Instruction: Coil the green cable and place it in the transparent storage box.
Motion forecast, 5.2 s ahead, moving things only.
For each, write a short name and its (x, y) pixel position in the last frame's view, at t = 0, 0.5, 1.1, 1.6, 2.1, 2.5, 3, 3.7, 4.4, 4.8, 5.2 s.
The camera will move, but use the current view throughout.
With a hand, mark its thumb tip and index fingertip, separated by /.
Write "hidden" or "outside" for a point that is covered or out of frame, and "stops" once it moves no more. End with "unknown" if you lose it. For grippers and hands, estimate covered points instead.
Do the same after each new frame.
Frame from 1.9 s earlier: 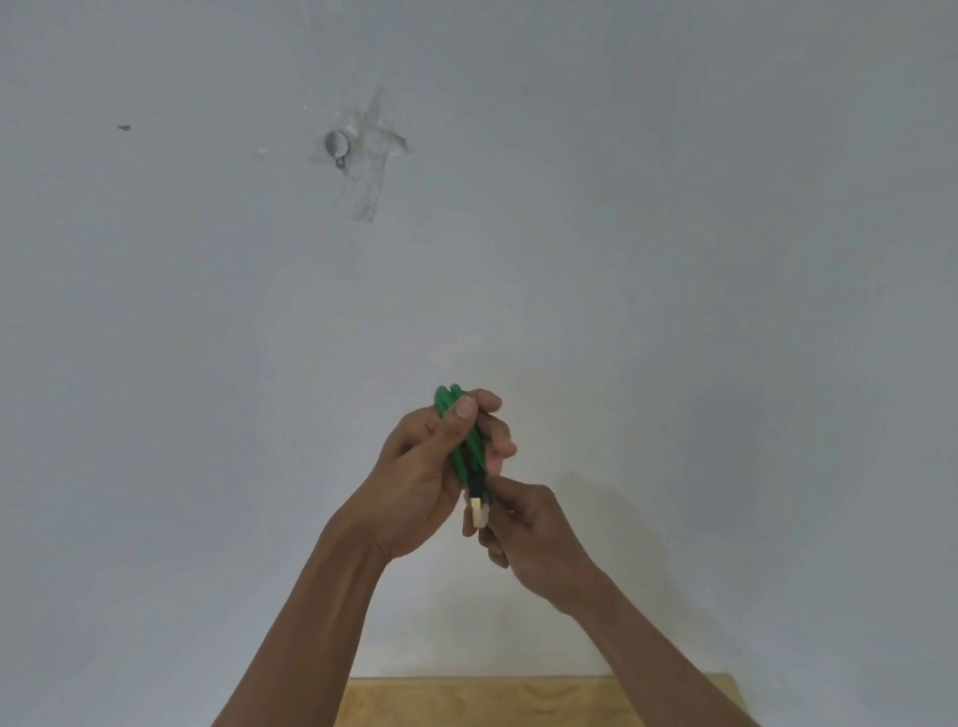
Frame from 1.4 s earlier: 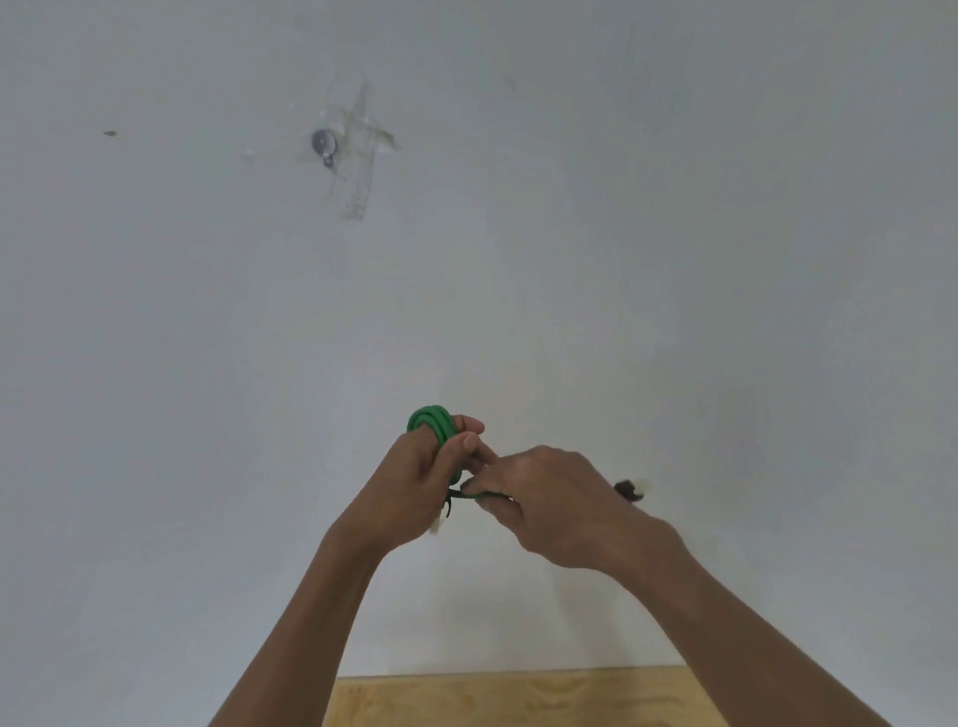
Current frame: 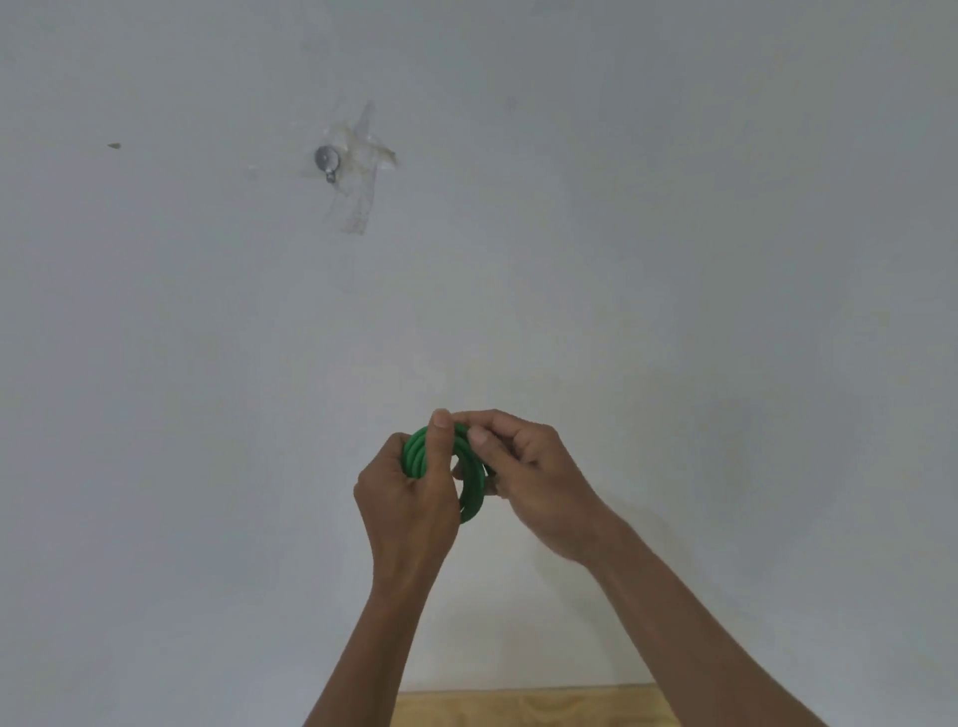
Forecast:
green cable with black plugs: (454, 466) (454, 464) (446, 481) (440, 485) (434, 500) (441, 517) (434, 532) (410, 629) outside outside outside
left hand: (438, 412)/(431, 480) (425, 392)/(422, 461) (422, 409)/(438, 469) (428, 433)/(413, 495) (421, 434)/(428, 479) (432, 440)/(437, 496) (416, 458)/(403, 530) (388, 554)/(378, 620) outside outside outside
right hand: (473, 434)/(444, 429) (476, 430)/(459, 433) (455, 457)/(436, 464) (434, 532)/(422, 494) (433, 512)/(429, 486) (440, 509)/(431, 523) (433, 541)/(435, 493) (426, 617)/(424, 596) outside outside outside

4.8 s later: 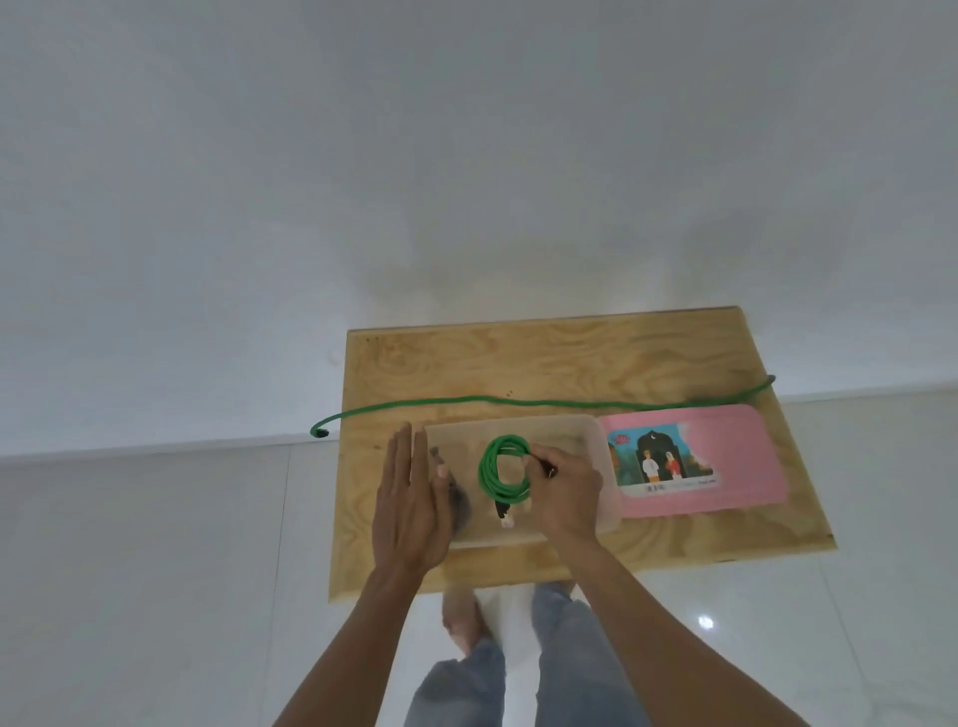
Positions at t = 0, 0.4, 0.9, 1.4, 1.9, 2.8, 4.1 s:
green cable with black plugs: (507, 469) (497, 483) (491, 483) (495, 484) (495, 484) (495, 484) hidden
green cable with black plugs: (546, 403) (546, 403) (546, 403) (546, 403) (546, 403) (542, 284) outside
left hand: (437, 466)/(414, 430) (439, 470)/(412, 434) (438, 471)/(413, 434) (427, 416)/(406, 389) (472, 379)/(472, 368) (471, 315)/(471, 320) outside/(645, 7)
right hand: (531, 461)/(530, 448) (520, 472)/(517, 464) (513, 471)/(518, 464) (542, 417)/(542, 404) (574, 381)/(560, 376) (547, 294)/(548, 298) (664, 135)/(623, 130)

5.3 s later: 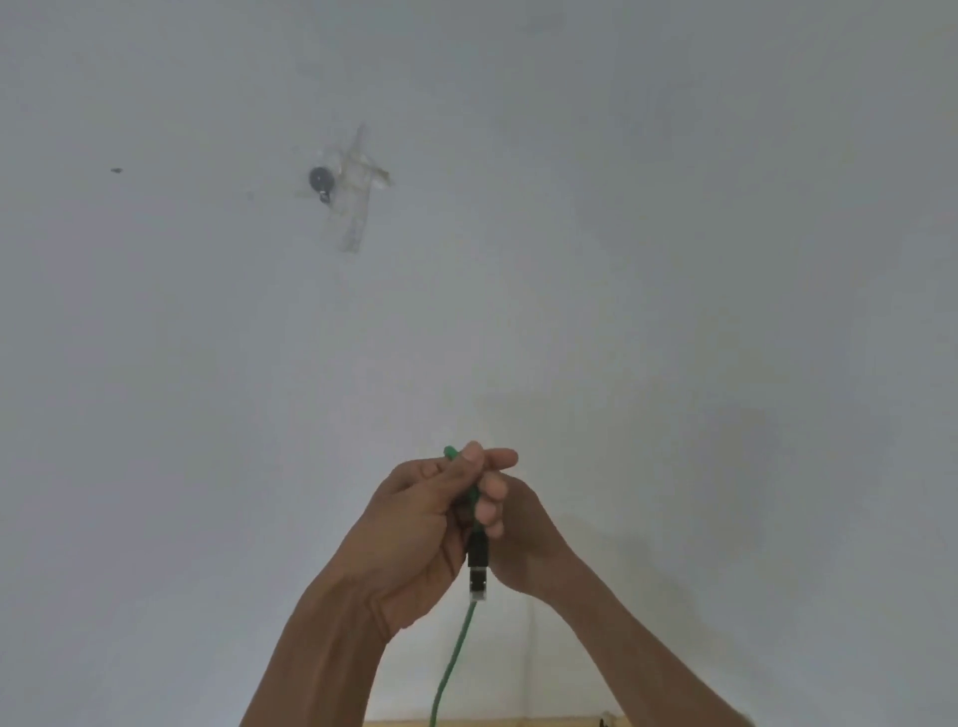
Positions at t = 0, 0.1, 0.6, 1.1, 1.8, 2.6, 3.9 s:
green cable with black plugs: (472, 502) (464, 499) (431, 447) (433, 467) (495, 524) (449, 447) (487, 428)
left hand: (484, 448)/(522, 464) (471, 441)/(505, 461) (438, 425)/(459, 421) (448, 465)/(468, 473) (504, 467)/(540, 522) (466, 438)/(492, 438) (510, 399)/(532, 413)
right hand: (471, 494)/(465, 534) (478, 504)/(456, 501) (445, 522)/(441, 549) (480, 522)/(458, 514) (490, 457)/(492, 440) (504, 526)/(476, 513) (499, 530)/(486, 538)

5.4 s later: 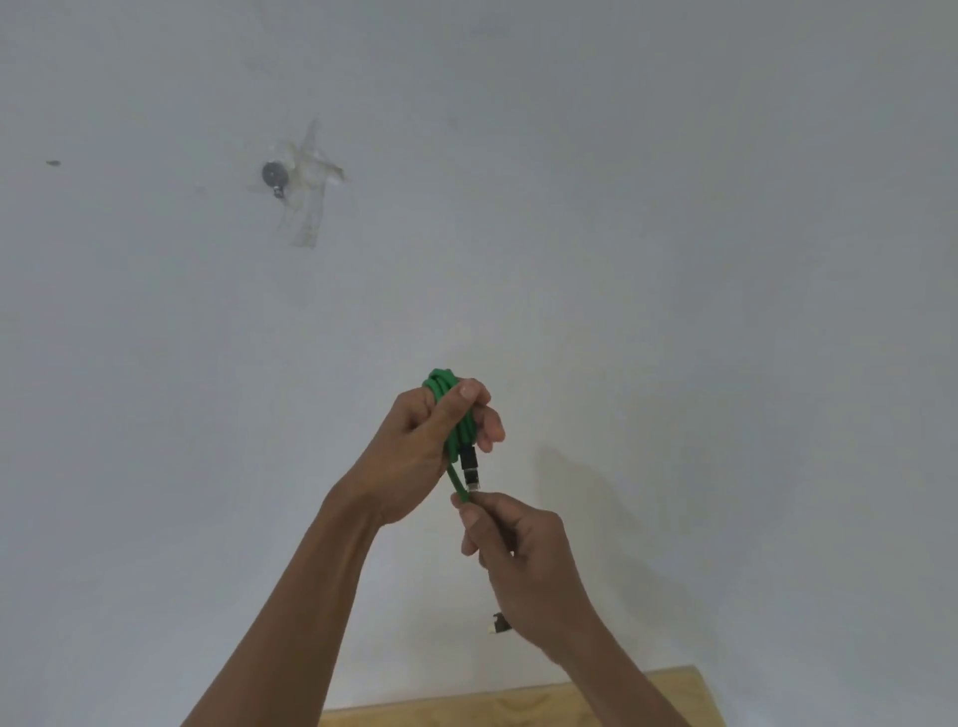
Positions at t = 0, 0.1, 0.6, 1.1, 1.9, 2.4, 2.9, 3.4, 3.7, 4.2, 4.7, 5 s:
green cable with black plugs: (454, 415) (452, 410) (463, 505) (460, 488) (473, 455) (465, 464) (459, 458) (446, 471) (449, 478) (446, 483) (444, 500) (440, 526)
left hand: (472, 382)/(490, 411) (471, 380)/(490, 408) (470, 427)/(505, 507) (451, 409)/(475, 507) (501, 419)/(483, 474) (425, 390)/(439, 469) (426, 385)/(435, 455) (424, 394)/(431, 461) (427, 407)/(440, 480) (429, 408)/(438, 457) (424, 427)/(439, 485) (423, 447)/(447, 502)
right hand: (469, 508)/(447, 506) (468, 508)/(450, 506) (472, 454)/(472, 438) (468, 413)/(469, 443) (477, 391)/(476, 420) (481, 423)/(460, 438) (475, 420)/(460, 423) (458, 465)/(425, 452) (462, 504)/(440, 496) (450, 485)/(443, 498) (450, 508)/(439, 464) (451, 530)/(446, 483)

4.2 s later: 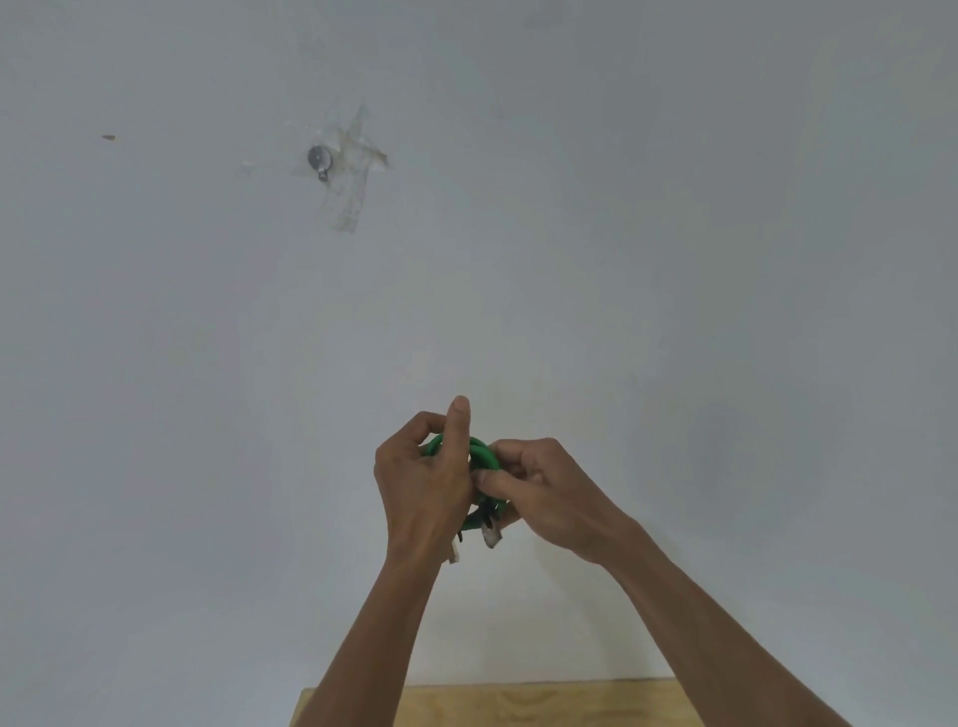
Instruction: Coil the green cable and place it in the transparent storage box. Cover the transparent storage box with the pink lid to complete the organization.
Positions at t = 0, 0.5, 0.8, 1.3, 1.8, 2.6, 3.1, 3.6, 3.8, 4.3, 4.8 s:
green cable with black plugs: (479, 472) (477, 489) (473, 513) (443, 602) outside outside outside outside outside outside outside
left hand: (461, 397)/(467, 447) (455, 416)/(465, 475) (453, 436)/(472, 492) (399, 527)/(441, 557) outside outside outside outside outside outside outside
right hand: (477, 475)/(470, 488) (476, 499)/(467, 454) (476, 520)/(474, 473) (449, 616)/(463, 565) outside outside outside outside outside outside outside

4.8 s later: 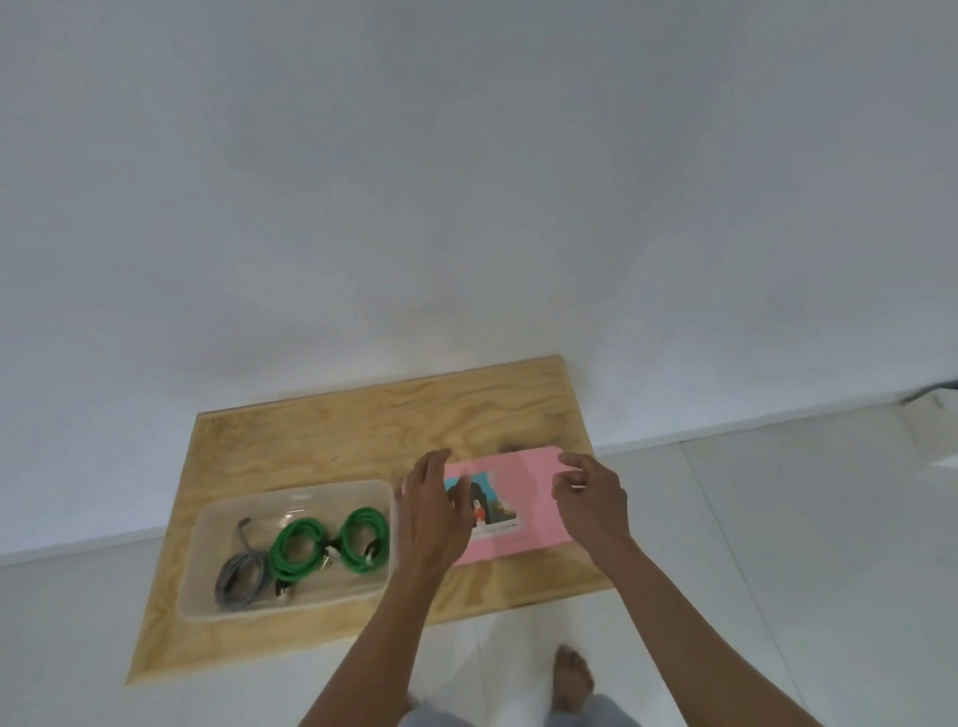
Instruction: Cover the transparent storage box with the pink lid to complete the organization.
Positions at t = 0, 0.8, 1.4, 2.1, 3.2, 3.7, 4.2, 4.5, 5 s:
pink lid with picture sticker: (495, 504) (498, 496) (531, 491) (330, 502) (286, 547) (288, 546) (288, 546) (284, 547) (280, 554)
left hand: (461, 480)/(447, 456) (493, 520)/(435, 482) (524, 496)/(456, 459) (312, 502)/(227, 466) (263, 562)/(206, 525) (260, 552)/(220, 499) (262, 550)/(221, 502) (259, 550)/(223, 504) (238, 567)/(217, 535)
right hand: (565, 478)/(557, 459) (547, 518)/(569, 469) (577, 492)/(610, 462) (387, 499)/(439, 455) (334, 547)/(382, 497) (323, 543)/(361, 490) (332, 543)/(364, 492) (326, 543)/(361, 492) (336, 556)/(371, 513)

